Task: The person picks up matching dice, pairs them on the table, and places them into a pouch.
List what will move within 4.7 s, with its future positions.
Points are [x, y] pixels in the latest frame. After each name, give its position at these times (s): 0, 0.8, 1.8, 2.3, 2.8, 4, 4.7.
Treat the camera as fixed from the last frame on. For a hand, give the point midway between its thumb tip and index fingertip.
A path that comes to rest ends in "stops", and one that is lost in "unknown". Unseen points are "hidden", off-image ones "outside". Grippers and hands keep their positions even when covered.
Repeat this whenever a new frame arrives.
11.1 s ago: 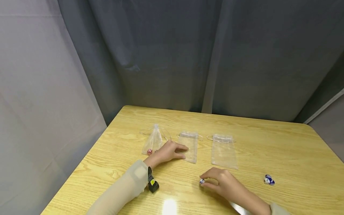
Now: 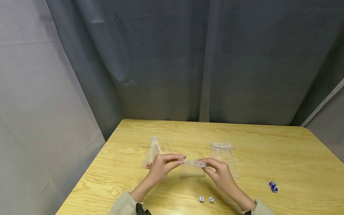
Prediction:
white die: [211, 199] [211, 199] [211, 199] [211, 199] [211, 199] [211, 181] [202, 173]
left hand: [189, 158] [187, 163] [190, 169] [189, 168] [189, 168] [190, 169] [193, 170]
right hand: [203, 163] [204, 164] [202, 169] [212, 165] [212, 185] [215, 180] [206, 172]

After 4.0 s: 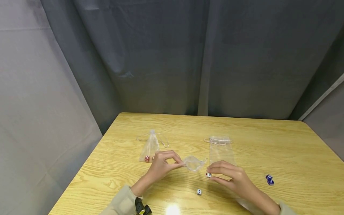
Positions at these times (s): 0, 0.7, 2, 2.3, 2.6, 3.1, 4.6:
white die: [199, 192] [199, 192] [199, 192] [199, 192] [199, 192] [199, 191] [200, 166]
white die: [209, 175] [200, 167] hidden hidden hidden hidden hidden
right hand: [212, 174] [204, 166] [208, 175] [202, 188] [202, 192] [202, 189] [205, 165]

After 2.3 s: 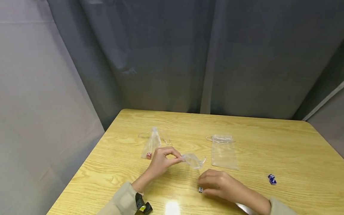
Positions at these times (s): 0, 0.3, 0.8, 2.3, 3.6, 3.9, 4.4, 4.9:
white die: [200, 190] [200, 190] [200, 189] [202, 165] [197, 168] stops
left hand: [188, 158] [188, 159] [189, 159] [194, 161] [192, 157] [187, 150] [184, 158] [179, 156]
right hand: [204, 186] [204, 190] [203, 187] [207, 163] [210, 164] [209, 164] [207, 165] [213, 161]

